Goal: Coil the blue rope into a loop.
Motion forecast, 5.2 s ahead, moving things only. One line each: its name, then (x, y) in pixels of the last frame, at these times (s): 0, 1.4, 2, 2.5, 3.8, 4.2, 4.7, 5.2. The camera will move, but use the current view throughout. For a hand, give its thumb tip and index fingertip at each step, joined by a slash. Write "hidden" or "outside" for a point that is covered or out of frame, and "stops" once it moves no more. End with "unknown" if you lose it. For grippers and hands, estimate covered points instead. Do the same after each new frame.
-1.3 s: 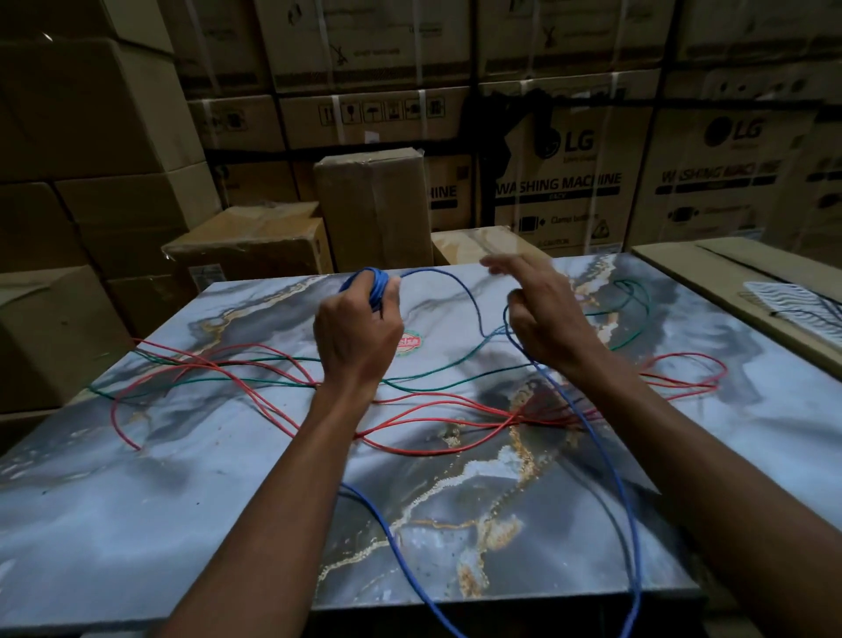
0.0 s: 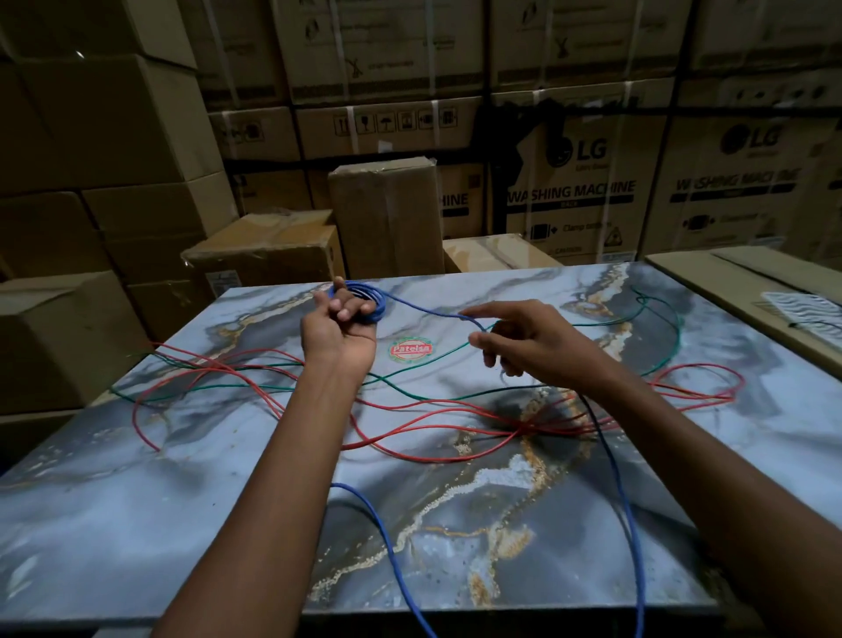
blue rope: (363, 300) (449, 326) (446, 331) (411, 303) (337, 315) (323, 311) (386, 308) (389, 299)
left hand: (325, 288)/(341, 278) (446, 298)/(426, 327) (445, 305)/(435, 331) (391, 277)/(392, 296) (357, 306)/(360, 326) (341, 297)/(351, 313) (377, 278)/(392, 300) (403, 279)/(412, 311)
right hand: (476, 335)/(462, 314) (516, 328)/(536, 322) (511, 334)/(486, 301) (442, 359)/(449, 354) (496, 311)/(523, 321) (543, 282)/(588, 300) (536, 305)/(555, 315) (476, 314)/(467, 320)

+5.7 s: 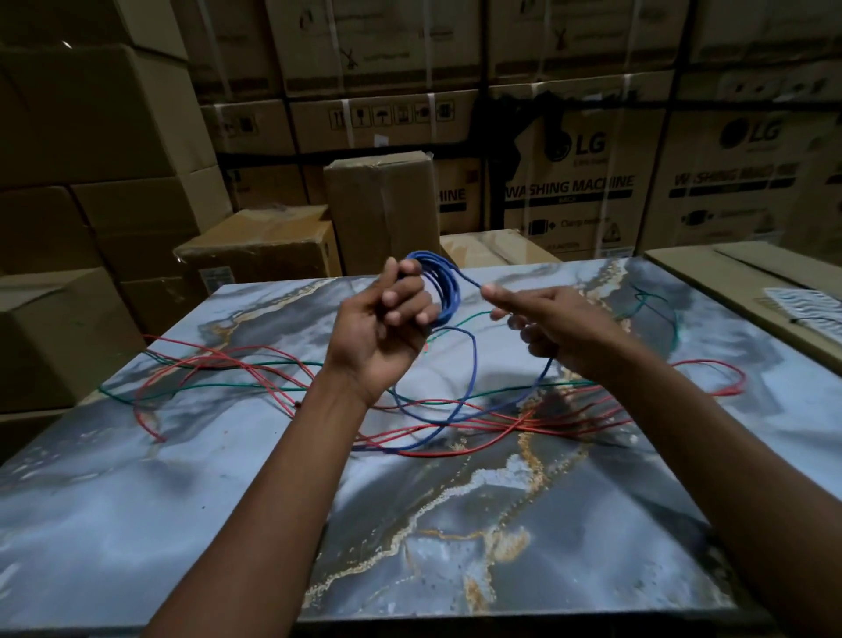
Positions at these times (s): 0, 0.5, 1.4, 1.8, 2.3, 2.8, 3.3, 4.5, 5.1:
blue rope: (437, 285) (333, 293) (441, 310) (464, 332) (455, 329) (366, 300) (394, 310) (464, 329) (456, 341)
left hand: (403, 262)/(413, 268) (301, 275)/(308, 268) (442, 301)/(456, 323) (448, 305)/(446, 327) (428, 290)/(430, 314) (341, 282)/(342, 294) (366, 282)/(389, 291) (436, 291)/(442, 314) (439, 302)/(440, 329)
right hand: (488, 290)/(491, 316) (495, 307)/(483, 298) (469, 300)/(462, 297) (472, 291)/(458, 311) (456, 288)/(454, 328) (520, 317)/(507, 313) (435, 371)/(427, 376) (465, 304)/(462, 328) (495, 314)/(507, 328)

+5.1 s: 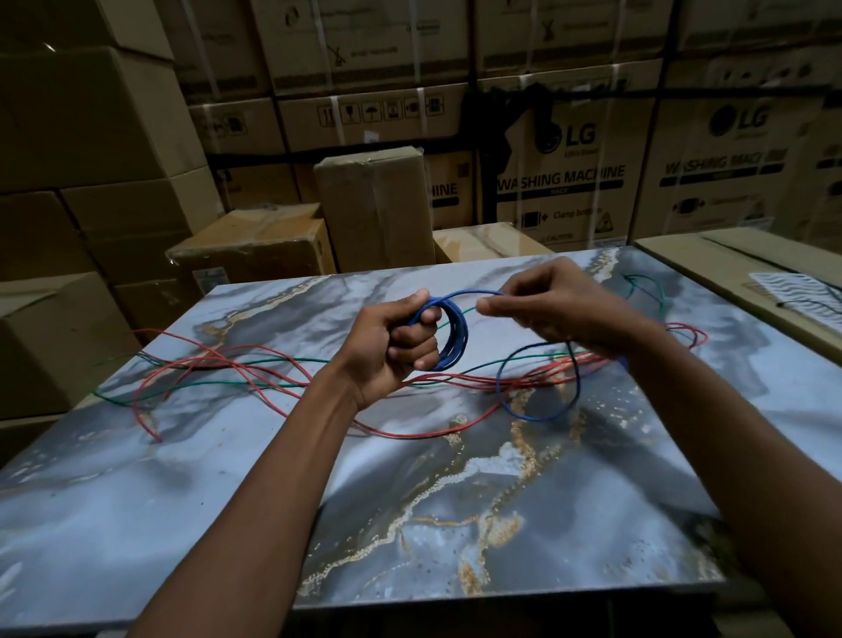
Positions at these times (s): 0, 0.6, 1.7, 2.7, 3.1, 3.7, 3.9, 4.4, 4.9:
blue rope: (447, 333) (390, 290) (444, 318) (392, 304) (422, 318) (458, 347) (457, 333) (451, 322) (427, 327)
left hand: (429, 294)/(430, 321) (358, 267)/(361, 284) (423, 280)/(433, 309) (366, 276)/(380, 296) (423, 289)/(433, 322) (453, 308)/(444, 338) (437, 295)/(432, 322) (430, 280)/(424, 316) (414, 282)/(401, 317)
right hand: (485, 305)/(496, 318) (544, 338)/(550, 325) (466, 289)/(461, 287) (455, 367)/(438, 371) (433, 340)/(430, 331) (471, 302)/(485, 298) (450, 339)/(452, 299) (459, 351)/(466, 355) (497, 311)/(488, 319)

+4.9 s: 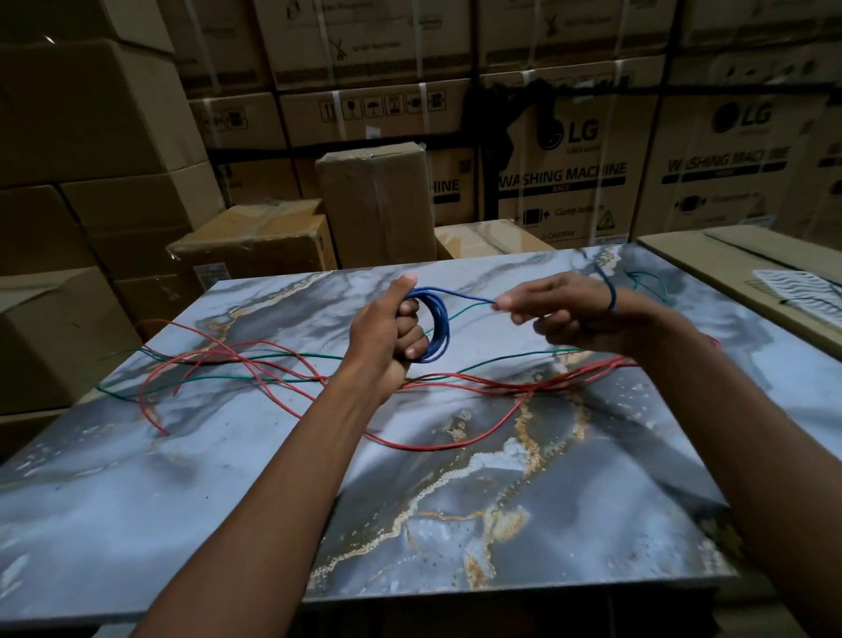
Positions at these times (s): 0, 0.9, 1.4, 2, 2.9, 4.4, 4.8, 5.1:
blue rope: (432, 322) (381, 316) (407, 314) (435, 309) (460, 323) (459, 311) (515, 325) (573, 326)
left hand: (418, 277)/(405, 312) (361, 288)/(358, 303) (384, 290)/(402, 295) (444, 304)/(458, 318) (436, 286)/(447, 317) (440, 266)/(461, 287) (504, 266)/(523, 303) (559, 273)/(573, 317)
right hand: (502, 307)/(492, 315) (535, 273)/(506, 295) (457, 354)/(456, 340) (456, 327)/(441, 320) (478, 277)/(465, 285) (472, 271)/(472, 293) (530, 277)/(520, 291) (587, 284)/(564, 296)

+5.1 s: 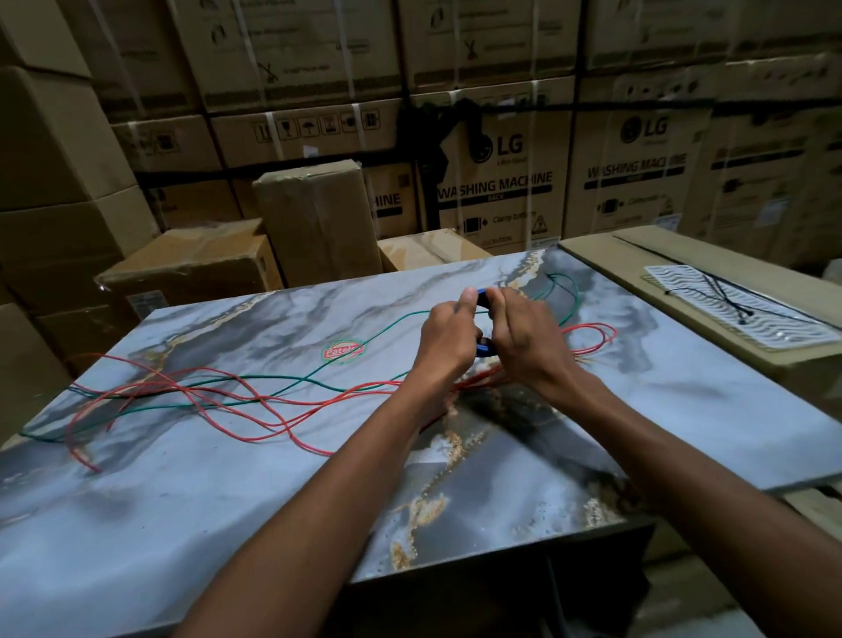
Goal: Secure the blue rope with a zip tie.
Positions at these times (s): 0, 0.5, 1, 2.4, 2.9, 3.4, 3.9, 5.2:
blue rope: (484, 329) (575, 314) (582, 323) (580, 331) (581, 330) (562, 317) (528, 300) (428, 332)
black zip tie: (726, 297) (726, 297) (743, 309) (711, 253) (674, 257) (616, 277) (599, 292) (516, 362)
left hand: (468, 283)/(483, 321) (553, 273)/(564, 311) (556, 289)/(566, 321) (557, 294)/(565, 329) (556, 295)/(565, 330) (534, 285)/(551, 313) (499, 271)/(519, 300) (400, 300)/(414, 335)
right hand: (492, 291)/(477, 302) (593, 263)/(578, 315) (665, 293)/(681, 282) (699, 246)/(692, 238) (645, 245)/(641, 237) (601, 248)/(596, 239) (585, 245)/(585, 231) (463, 326)/(452, 325)

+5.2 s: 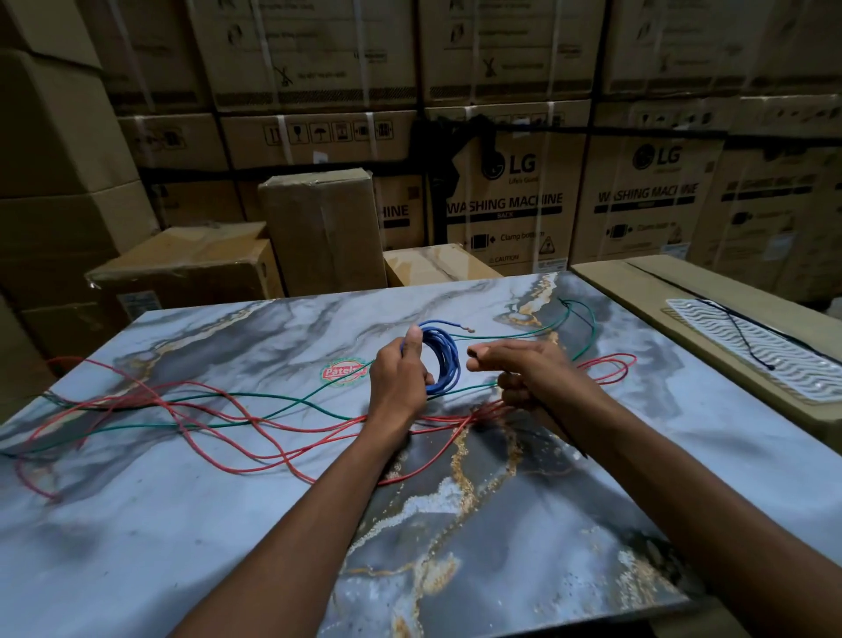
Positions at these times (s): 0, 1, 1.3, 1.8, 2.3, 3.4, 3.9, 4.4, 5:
blue rope: (441, 359) (443, 362) (446, 361) (450, 363) (449, 360) (460, 355) (468, 359) (467, 374) (457, 377)
black zip tie: (542, 405) (510, 393) (503, 384) (500, 392) (497, 417) (483, 396) (483, 396) (482, 404) (468, 407)
left hand: (412, 323)/(425, 362) (417, 325)/(430, 363) (417, 325)/(430, 363) (425, 326)/(438, 359) (425, 327)/(434, 362) (454, 332)/(445, 356) (464, 339)/(456, 364) (454, 336)/(462, 368) (439, 332)/(450, 364)
right hand: (480, 356)/(468, 354) (478, 343)/(459, 360) (475, 351)/(471, 366) (476, 363)/(467, 373) (464, 380)/(447, 372) (474, 370)/(479, 360) (474, 370)/(492, 347) (472, 371)/(496, 324) (504, 315)/(483, 333)

